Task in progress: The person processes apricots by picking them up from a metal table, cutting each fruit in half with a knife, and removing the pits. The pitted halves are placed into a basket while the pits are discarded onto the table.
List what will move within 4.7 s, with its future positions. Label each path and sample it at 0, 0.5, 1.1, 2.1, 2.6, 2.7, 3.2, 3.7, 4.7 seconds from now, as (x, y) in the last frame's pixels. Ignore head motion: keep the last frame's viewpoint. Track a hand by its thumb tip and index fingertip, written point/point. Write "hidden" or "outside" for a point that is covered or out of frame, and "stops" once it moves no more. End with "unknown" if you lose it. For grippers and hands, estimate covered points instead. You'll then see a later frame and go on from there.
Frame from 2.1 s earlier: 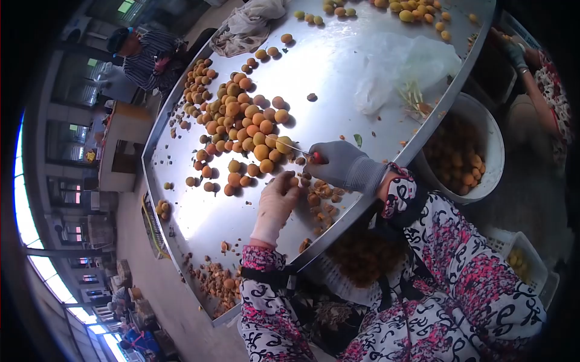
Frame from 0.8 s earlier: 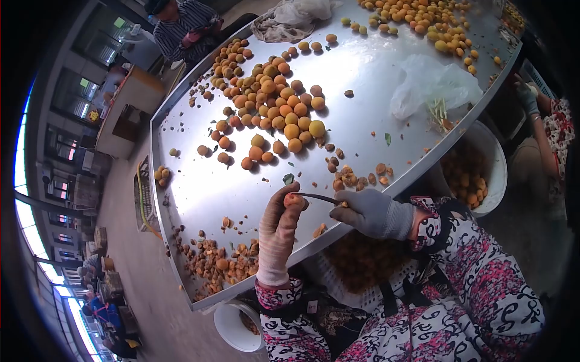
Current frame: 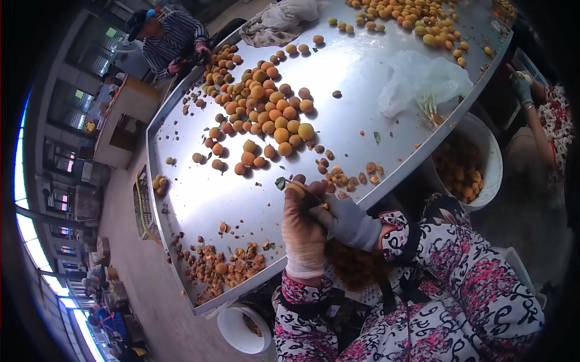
curved knife: (311, 193) (313, 197) (308, 196) (316, 151) (310, 177) (320, 149) (354, 105) (321, 139) (273, 250)
small apricot: (295, 189) (293, 189) (294, 192) hidden hidden (311, 200) (331, 201) hidden hidden
left hand: (289, 191)/(302, 178) (279, 190)/(302, 178) (284, 188)/(294, 184) (319, 188)/(316, 166) (315, 192)/(329, 184) (296, 194)/(319, 186) (322, 191)/(341, 193) (331, 195)/(346, 199) (324, 172)/(333, 173)
right hand: (314, 210)/(315, 199) (313, 211)/(314, 196) (307, 211)/(312, 207) (308, 171)/(316, 173) (307, 194)/(318, 186) (317, 179)/(316, 176) (330, 125)/(328, 138) (307, 173)/(304, 161) (283, 231)/(284, 229)

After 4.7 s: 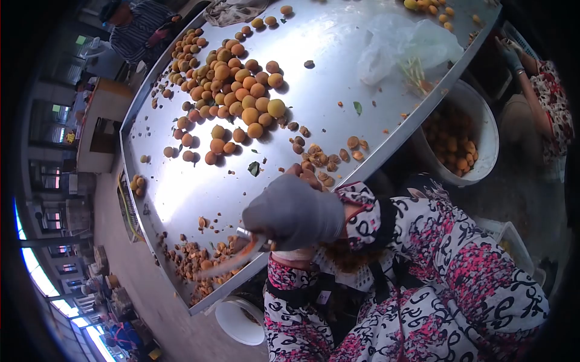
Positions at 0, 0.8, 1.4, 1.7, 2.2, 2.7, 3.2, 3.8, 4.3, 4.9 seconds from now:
curved knife: (243, 256) (286, 150) (268, 174) (271, 157) (305, 121) (317, 92) (373, 50) (359, 57) (342, 68) (327, 80)
heap of apricot pits and scraps: (322, 160) (322, 160) (322, 160) (322, 160) (322, 160) (322, 160) (309, 144) (302, 191) (243, 227) (190, 258)
left hand: (294, 157)/(306, 156) (254, 179)/(284, 165) (255, 179)/(272, 171) (255, 176)/(264, 171) (276, 189)/(284, 185) (337, 215)/(342, 210) (365, 145)/(363, 133) (311, 146)/(303, 135) (287, 223)/(286, 207) (255, 179)/(249, 175)
right hand: (250, 233)/(252, 230) (270, 173)/(273, 188) (274, 198)/(274, 188) (277, 180)/(282, 171) (306, 145)/(319, 140) (314, 123)/(327, 119) (362, 70)/(363, 81) (351, 78)/(359, 87) (338, 91)/(349, 97) (325, 106)/(335, 108)

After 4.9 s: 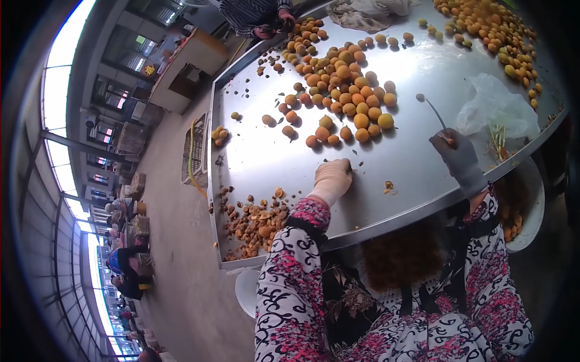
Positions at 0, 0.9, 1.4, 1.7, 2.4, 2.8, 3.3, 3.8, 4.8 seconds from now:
curved knife: (440, 119) (416, 65) (344, 53) (331, 63) (363, 137) (407, 90) (374, 74) (374, 108) (381, 162)
large orange apricot: hidden hidden hidden hidden (344, 109) (344, 109) (344, 109) (372, 141) (398, 222)
bunch of apricots: (355, 104) (355, 104) (352, 101) (351, 107) (379, 183) (393, 173) stops
left hand: (349, 174)/(344, 169) (288, 149)/(293, 146) (280, 112)/(281, 113) (313, 86)/(315, 90) (353, 152)/(357, 148) (329, 157)/(331, 158) (327, 132)/(326, 127) (374, 154)/(363, 141) (367, 205)/(362, 180)
right hand: (432, 139)/(438, 143) (414, 83)/(419, 88) (349, 64)/(348, 62) (334, 75)/(334, 74) (371, 151)/(368, 147) (406, 102)/(408, 105) (379, 86)/(380, 85) (383, 125)/(381, 126) (384, 177)/(378, 184)

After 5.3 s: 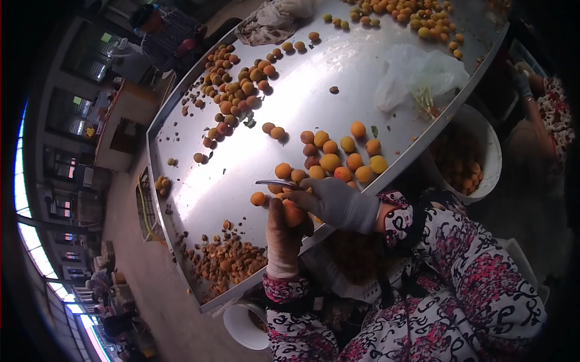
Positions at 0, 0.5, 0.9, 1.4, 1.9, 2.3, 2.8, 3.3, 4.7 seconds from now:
curved knife: (284, 184) (303, 154) (287, 187) (292, 201) (298, 193) (291, 192) (293, 195) (305, 141) (339, 109)
large orange apricot: (292, 213) (307, 209) (267, 196) (269, 195) (269, 196) (269, 194) (277, 197) (302, 202) (355, 197)
left hand: (278, 203)/(302, 201) (282, 206)/(279, 193) (252, 199)/(265, 180) (254, 199)/(278, 179) (264, 192)/(283, 176) (257, 193)/(282, 178) (263, 191)/(284, 180) (303, 192)/(292, 177) (312, 191)/(332, 186)
right hand: (296, 201)/(294, 192) (305, 164)/(315, 156) (296, 202)/(304, 191) (293, 215)/(295, 206) (297, 207)/(302, 197) (293, 208)/(303, 199) (293, 209)/(297, 198) (301, 164)/(305, 174) (310, 139)/(314, 149)

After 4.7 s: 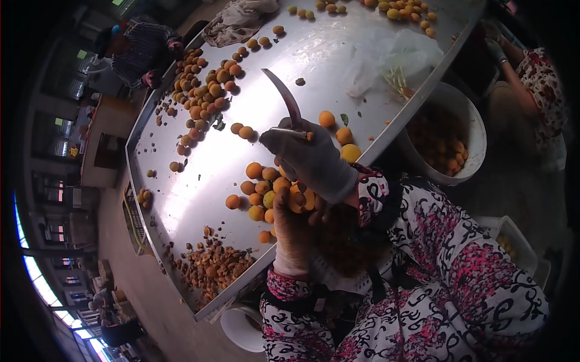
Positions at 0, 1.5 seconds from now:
curved knife: (289, 101) (255, 139)
large orange apricot: (299, 198) (272, 194)
left hand: (279, 190)/(300, 181) (251, 185)/(276, 170)
right hand: (261, 138)/(269, 147) (244, 177)/(252, 172)

